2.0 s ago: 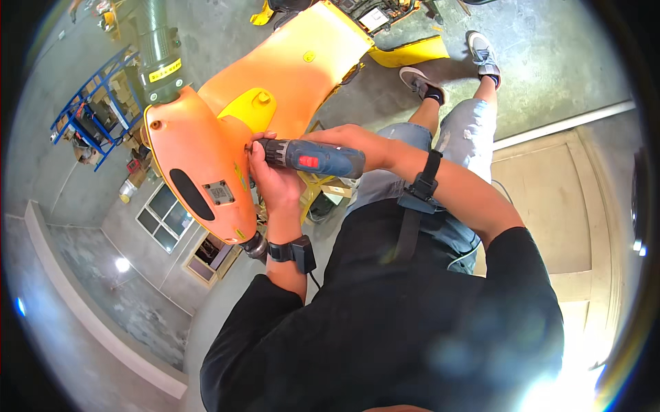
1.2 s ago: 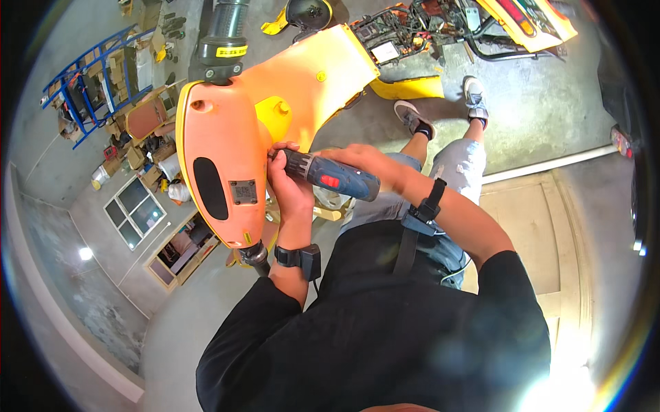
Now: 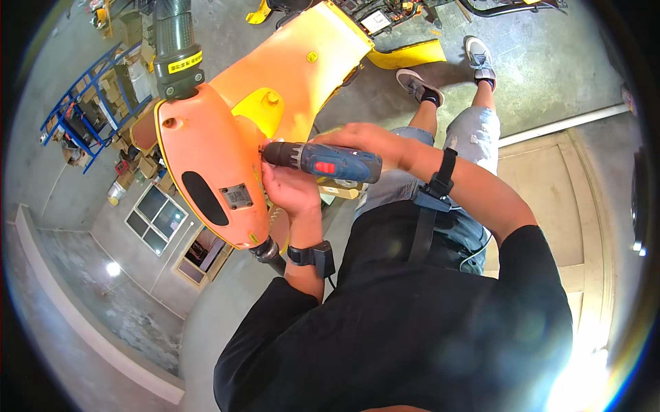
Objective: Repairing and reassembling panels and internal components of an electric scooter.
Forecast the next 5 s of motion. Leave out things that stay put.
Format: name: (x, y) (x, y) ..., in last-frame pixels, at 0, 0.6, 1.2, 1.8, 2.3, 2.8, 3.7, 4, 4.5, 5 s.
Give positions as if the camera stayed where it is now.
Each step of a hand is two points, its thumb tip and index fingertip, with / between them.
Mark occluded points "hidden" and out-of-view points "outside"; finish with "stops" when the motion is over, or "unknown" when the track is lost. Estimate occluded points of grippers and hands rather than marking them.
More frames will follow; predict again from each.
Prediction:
blue cordless drill: (330, 162) (330, 162) (332, 162) (333, 164) (352, 161) (519, 97) (567, 77) (560, 68) stops
left hand: (261, 165)/(267, 140) (259, 162)/(265, 140) (260, 157)/(265, 138) (260, 156)/(265, 140) (263, 146)/(266, 128) (270, 127)/(276, 123) (281, 104)/(289, 104) (284, 104)/(291, 101) (278, 116)/(285, 104) (312, 125)/(327, 123)
right hand: (340, 167)/(314, 144) (346, 163)/(316, 145) (344, 161)/(317, 141) (348, 162)/(318, 145) (373, 162)/(334, 139) (525, 130)/(522, 88) (567, 98)/(565, 81) (565, 89)/(563, 73) (567, 93)/(566, 80) (566, 88)/(566, 78)

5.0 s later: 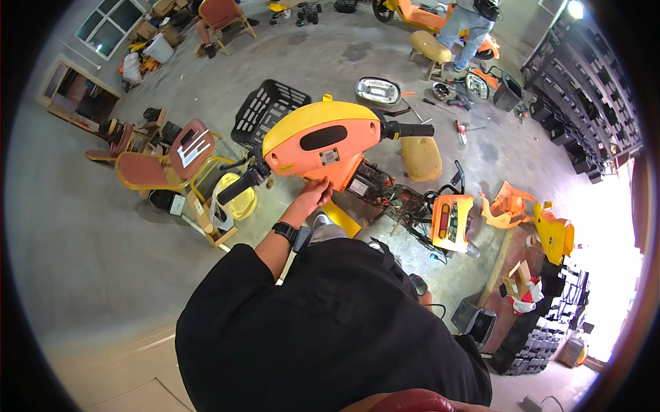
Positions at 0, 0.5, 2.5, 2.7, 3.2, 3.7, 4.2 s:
blue cordless drill: (418, 285) (418, 283) (403, 261) (400, 263) (399, 292) (360, 270) (334, 229)
orange handlebar dashboard cover: (325, 145) (325, 145) (332, 138) (334, 133) (324, 126) stops
yellow handlebar front cover: (316, 115) (316, 115) (301, 142) (306, 139) stops
left hand: (327, 179)/(331, 187) (242, 179)/(248, 189) (297, 218)/(293, 223) (320, 222)/(319, 228) (279, 235)/(277, 240) (243, 285)/(243, 285) (222, 250)/(225, 250)
right hand: (413, 292)/(417, 290) (413, 292)/(416, 291) (398, 272)/(403, 272) (397, 274)/(400, 275) (392, 300)/(397, 302) (358, 287)/(366, 286) (330, 243)/(336, 243)

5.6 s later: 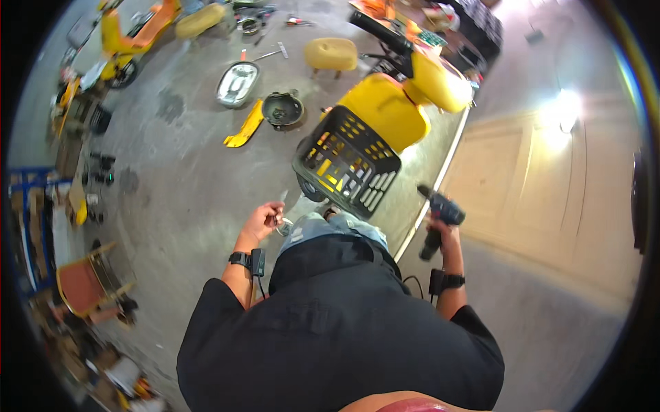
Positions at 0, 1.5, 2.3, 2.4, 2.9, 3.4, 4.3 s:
blue cordless drill: (440, 212) (420, 146) (421, 145) (424, 145) stops
left hand: (275, 211)/(283, 205) (426, 107)/(423, 113) (423, 104)/(420, 110) (419, 102)/(416, 110) (409, 97)/(402, 102) (401, 96)/(394, 103) (401, 102)/(396, 109)
right hand: (434, 221)/(435, 211) (412, 145)/(412, 138) (413, 143)/(412, 137) (416, 142)/(413, 138) (419, 143)/(429, 134) (418, 143)/(421, 139) (418, 149)/(418, 145)

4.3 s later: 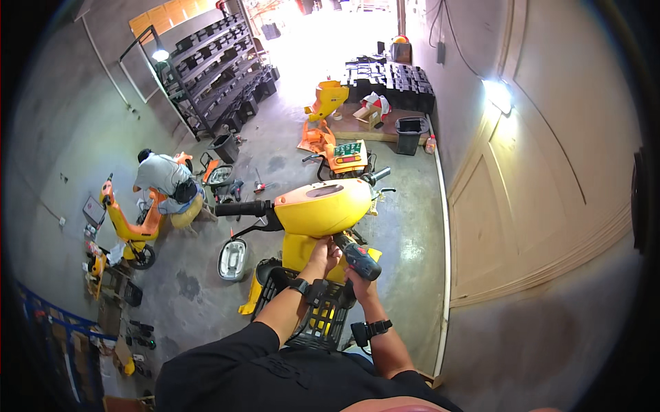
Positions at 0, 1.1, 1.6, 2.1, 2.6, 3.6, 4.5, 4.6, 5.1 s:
blue cordless drill: (358, 260) (415, 300) (414, 350) (361, 372) (339, 363) (294, 389) (250, 336) (229, 319) (242, 295)
left hand: (329, 232)/(326, 241) (325, 256)/(325, 256) (239, 328)/(244, 329) (232, 367)/(235, 366) (227, 320)/(231, 321) (229, 271)/(232, 275) (181, 260)/(184, 262) (178, 259)/(179, 261) (180, 263)/(179, 266)
right hand: (348, 270)/(348, 265) (410, 305)/(410, 298) (413, 357)/(417, 358) (360, 384)/(365, 386) (333, 375)/(339, 378) (294, 383)/(291, 386) (239, 343)/(242, 347) (218, 325)/(222, 330) (234, 298)/(240, 305)

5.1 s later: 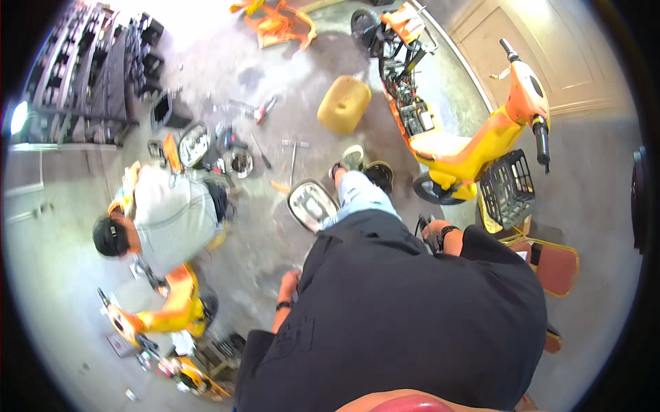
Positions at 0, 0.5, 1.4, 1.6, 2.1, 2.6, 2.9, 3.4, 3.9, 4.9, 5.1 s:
blue cordless drill: (424, 226) (420, 183) (340, 233) (324, 200) (297, 144) (269, 137) (286, 178) (333, 209) (339, 188) (344, 184) (344, 184)
left hand: (298, 273)/(299, 276) (265, 108)/(267, 110) (424, 81)/(418, 82) (425, 84)/(420, 85) (444, 107)/(439, 105) (409, 116)/(408, 112) (397, 106)/(391, 103) (382, 90)/(382, 90) (385, 109)/(385, 109) (379, 111)/(379, 107) (377, 103)/(373, 100)
right hand: (425, 235)/(429, 235) (413, 189)/(412, 193) (313, 223)/(311, 222) (311, 191)/(307, 190) (292, 129)/(290, 127) (266, 123)/(264, 121) (276, 168)/(270, 169) (324, 201)/(324, 211) (331, 183)/(334, 186) (322, 162)/(323, 165) (303, 168)/(301, 169)

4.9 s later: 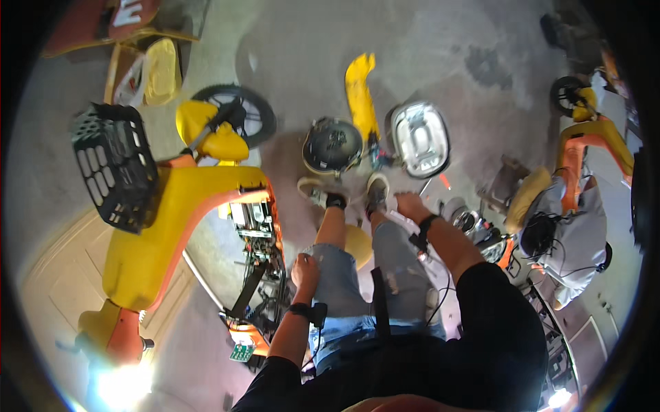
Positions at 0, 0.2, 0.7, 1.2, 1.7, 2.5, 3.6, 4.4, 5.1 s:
orange handlebar dashboard cover: (118, 358) (118, 358) (118, 358) (121, 353) (117, 353) (136, 357) (181, 336) (203, 332) (251, 334)
yellow handlebar front cover: (94, 323) (94, 323) (94, 323) (94, 323) (94, 323) (92, 291) hidden (476, 221) (454, 198)
left hand: (310, 255)/(308, 256) (307, 258)/(310, 260) (166, 317)/(170, 305) (136, 316)/(140, 306) (136, 325)/(142, 318) (152, 338)/(149, 320) (192, 310)/(198, 294) (215, 307)/(219, 303) (252, 317)/(259, 317)
right hand: (401, 205)/(400, 199) (428, 215)/(428, 211) (441, 182)/(446, 181) (64, 339)/(52, 298) (77, 363)/(63, 333) (90, 306)/(79, 258) unknown

